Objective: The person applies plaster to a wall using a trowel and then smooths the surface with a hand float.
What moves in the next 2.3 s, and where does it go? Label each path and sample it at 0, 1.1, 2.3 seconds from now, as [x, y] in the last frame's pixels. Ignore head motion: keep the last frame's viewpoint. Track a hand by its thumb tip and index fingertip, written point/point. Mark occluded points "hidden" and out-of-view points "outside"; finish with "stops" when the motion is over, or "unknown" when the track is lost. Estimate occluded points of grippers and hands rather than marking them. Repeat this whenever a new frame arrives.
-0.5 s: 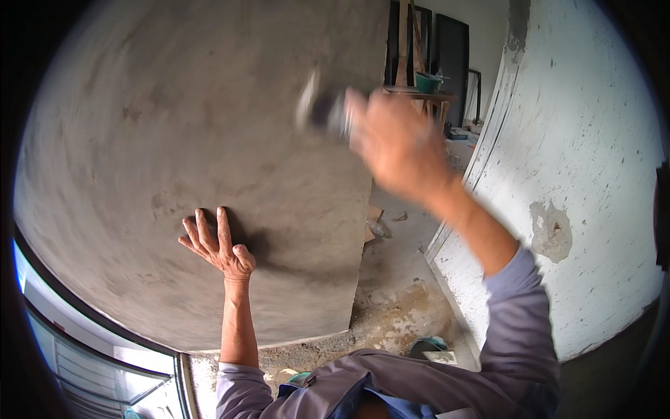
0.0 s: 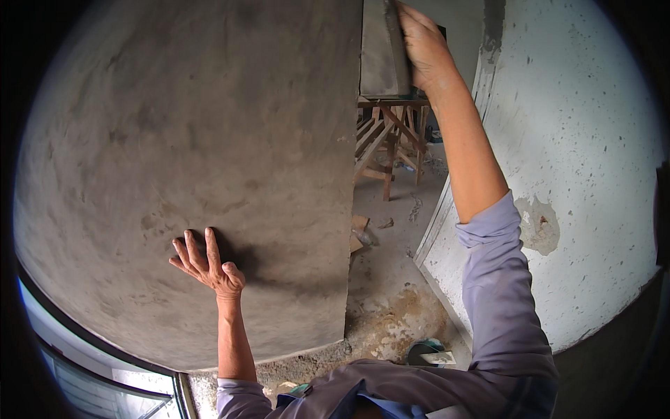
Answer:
dark rectangular hand float: [384, 47] [338, 234] [344, 108]
right hand: [395, 13]/[383, 14] [344, 246]/[336, 224] [355, 130]/[351, 95]

